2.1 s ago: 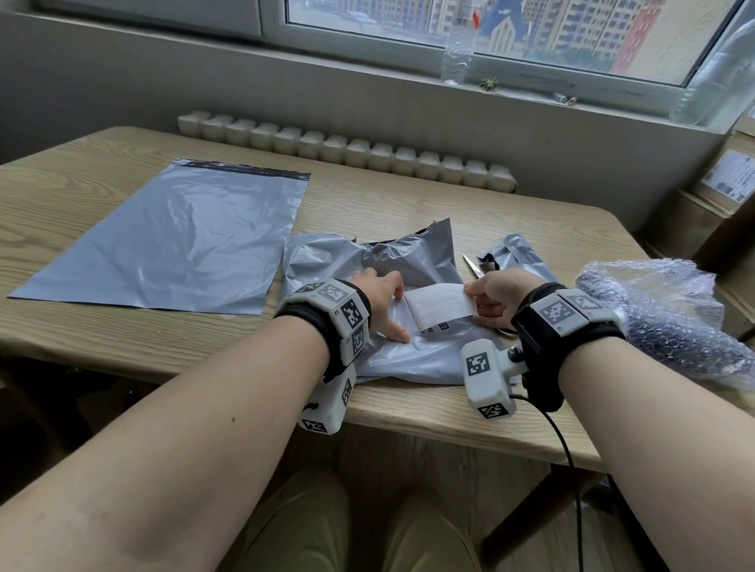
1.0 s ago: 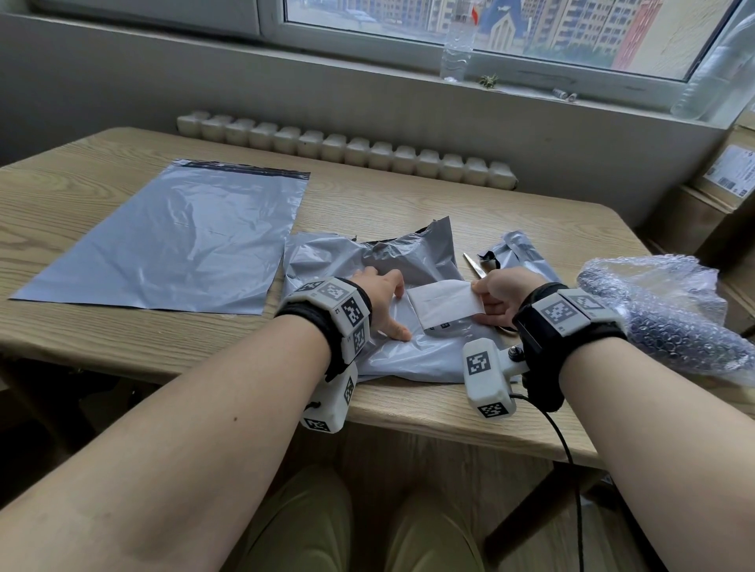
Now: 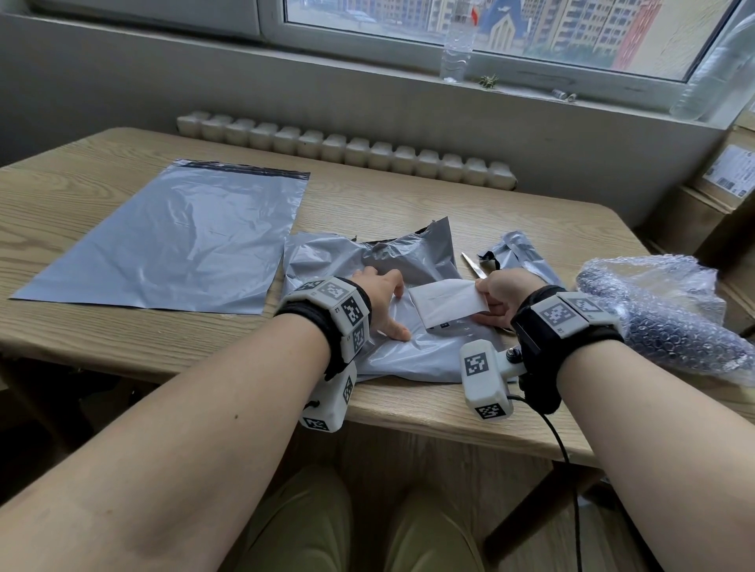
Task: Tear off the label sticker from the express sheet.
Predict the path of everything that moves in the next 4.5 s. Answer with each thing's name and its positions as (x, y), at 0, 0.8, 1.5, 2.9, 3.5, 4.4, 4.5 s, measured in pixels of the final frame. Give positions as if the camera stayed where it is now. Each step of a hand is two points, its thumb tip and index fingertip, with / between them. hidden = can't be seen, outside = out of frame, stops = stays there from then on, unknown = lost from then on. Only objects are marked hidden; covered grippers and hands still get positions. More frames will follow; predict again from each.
white label sticker: (447, 302) (434, 302) (427, 293) (443, 294) (446, 293) (439, 290) (444, 291)
right hand: (472, 287)/(474, 281) (451, 283)/(466, 313) (442, 299)/(455, 305) (468, 292)/(470, 299) (472, 294)/(472, 301) (464, 276)/(464, 280) (459, 257)/(462, 278)

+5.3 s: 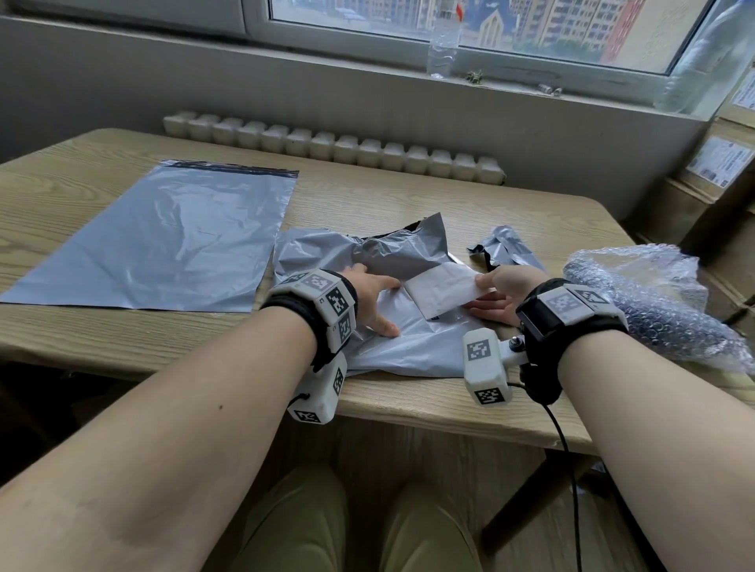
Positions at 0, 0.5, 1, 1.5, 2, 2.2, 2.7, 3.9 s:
left hand: (398, 334)/(395, 279) (398, 334)/(395, 278) (399, 335)/(396, 279) (409, 323)/(394, 289) (421, 323)/(402, 285) stops
right hand: (473, 285)/(474, 293) (479, 283)/(476, 289) (494, 277)/(485, 290) (454, 269)/(462, 291) (482, 282)/(482, 283) (482, 278)/(482, 284) (486, 278)/(485, 285) (502, 283)/(495, 278)

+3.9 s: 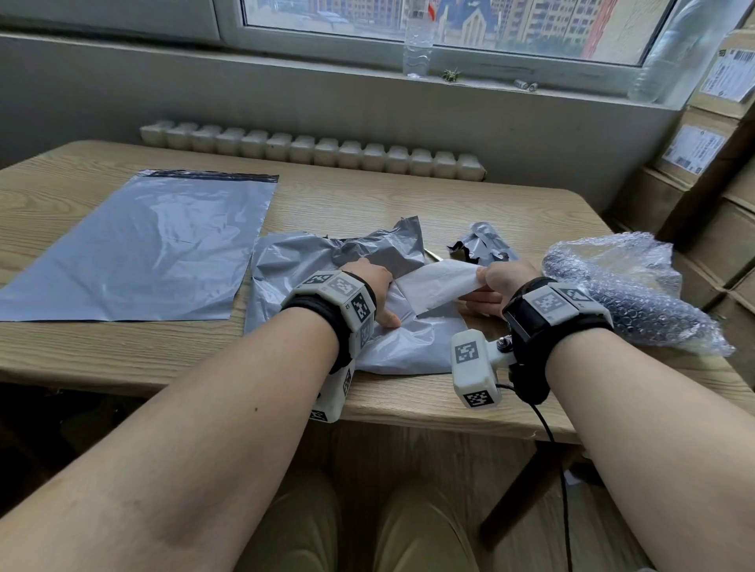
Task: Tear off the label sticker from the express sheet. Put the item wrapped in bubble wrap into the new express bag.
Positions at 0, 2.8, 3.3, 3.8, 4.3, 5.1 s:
white label sticker: (438, 285) (527, 245) (467, 221) (356, 215) (173, 214) outside
crumpled old gray express bag: (356, 297) (373, 299) (373, 299) (357, 327) stops
cut-off gray plastic strip: (483, 244) (500, 262) (486, 252) stops
left hand: (400, 320)/(384, 279) (402, 326)/(373, 294) (410, 305)/(387, 283) (318, 245)/(338, 234) (95, 237)/(84, 235) outside
right hand: (481, 278)/(474, 274) (556, 237)/(558, 236) (498, 207)/(505, 209) (376, 197)/(358, 182) (176, 203)/(159, 191) (10, 222)/(37, 236)

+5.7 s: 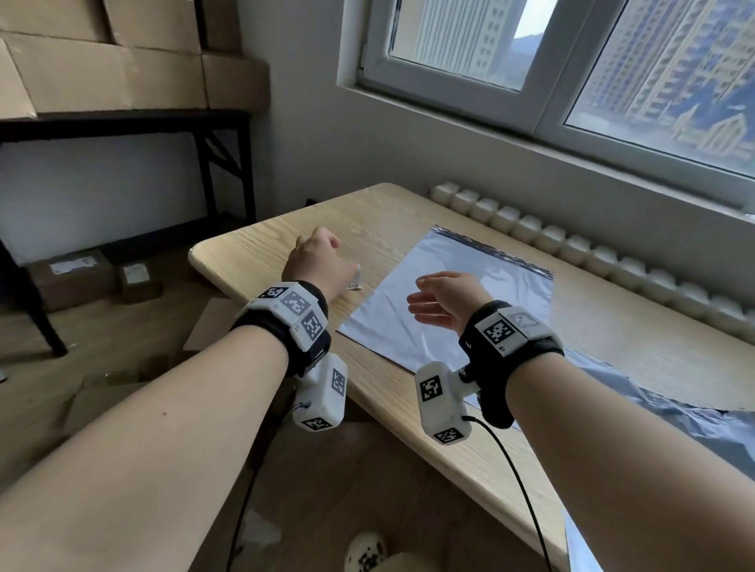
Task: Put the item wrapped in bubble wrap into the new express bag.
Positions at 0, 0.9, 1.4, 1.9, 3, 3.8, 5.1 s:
white label sticker: (353, 278) (336, 274) stops
crumpled old gray express bag: (672, 419) (676, 500) (723, 461) outside outside stops
smooth new gray express bag: (454, 307) (454, 307) (454, 307) (454, 307) (484, 315) (695, 443) (723, 548)
left hand: (345, 260)/(336, 244) (612, 425)/(591, 380) (667, 387)/(680, 388) outside (530, 367)/(515, 342) (562, 396)/(588, 415) outside
right hand: (420, 285)/(415, 285) outside outside outside (604, 378)/(593, 366) outside outside

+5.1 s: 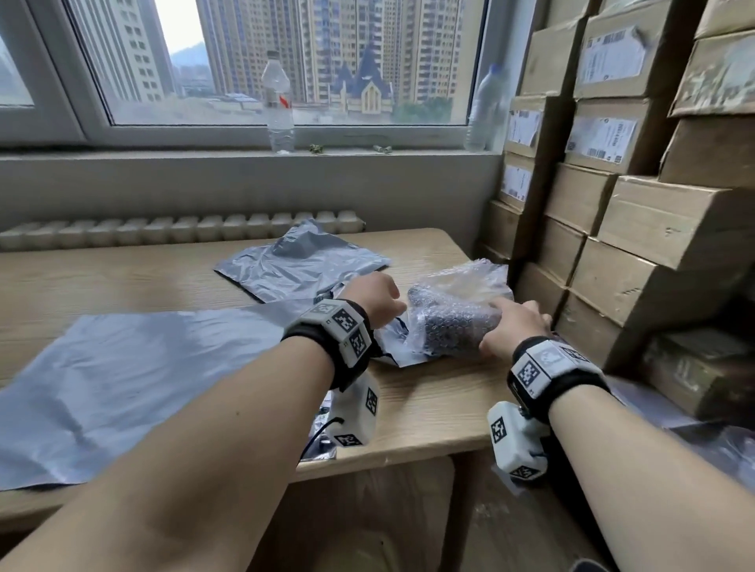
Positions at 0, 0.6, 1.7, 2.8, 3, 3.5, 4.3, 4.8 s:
smooth new gray express bag: (147, 380) (147, 380) (147, 380) (147, 380) (147, 380) (147, 380) (146, 393) (122, 392)
dark item in bubble wrap: (458, 313) (491, 276) (236, 295) (247, 338) (236, 338) (345, 309) (378, 327) (348, 329)
left hand: (403, 300)/(397, 293) (408, 263)/(390, 287) (209, 248)/(211, 256) (203, 274)/(220, 272) (208, 258)/(213, 276) (257, 280)/(262, 286) (312, 371)/(301, 371) (277, 345)/(277, 348)
right hand: (485, 343)/(488, 308) (492, 328)/(514, 284) (275, 233)/(273, 244) (218, 321)/(242, 282) (214, 318)/(228, 296) (366, 242)/(386, 258) (414, 271)/(432, 290) (376, 269)/(399, 284)

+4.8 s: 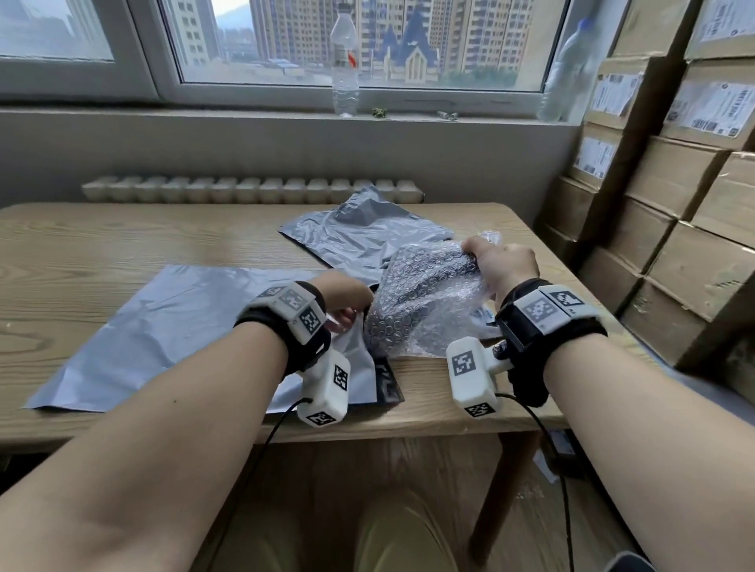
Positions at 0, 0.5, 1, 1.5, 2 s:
smooth new gray express bag: (224, 336) (212, 341) (224, 343) (223, 340) (207, 341)
dark item in bubble wrap: (427, 297) (446, 286) (438, 316) (427, 322) (413, 304)
left hand: (356, 307)/(357, 310) (350, 302)/(349, 317) (375, 316)/(381, 324) (354, 304)/(366, 310) (349, 293)/(368, 277)
right hand: (460, 238)/(477, 256) (486, 220)/(501, 236) (463, 253)/(476, 267) (438, 259)/(455, 268) (434, 247)/(449, 257)

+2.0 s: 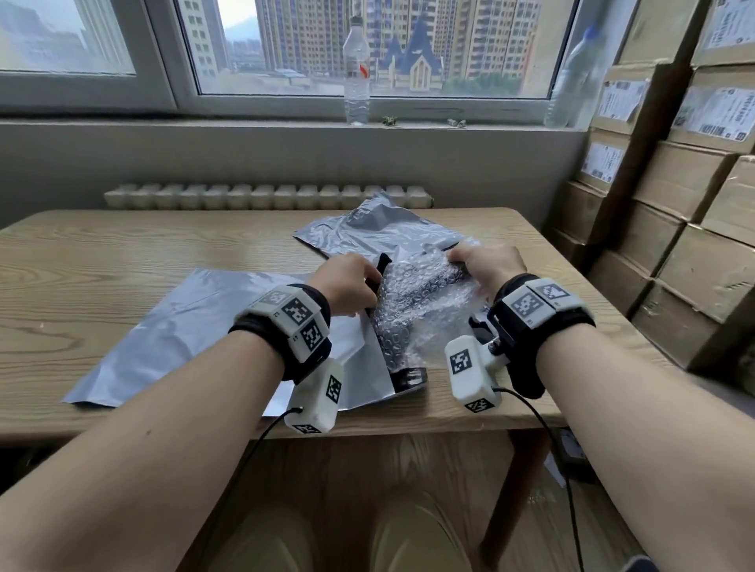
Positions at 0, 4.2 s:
smooth new gray express bag: (242, 336) (255, 401)
left hand: (366, 294)/(383, 278) (247, 318)/(231, 314)
right hand: (447, 250)/(462, 260) (370, 287)/(408, 294)

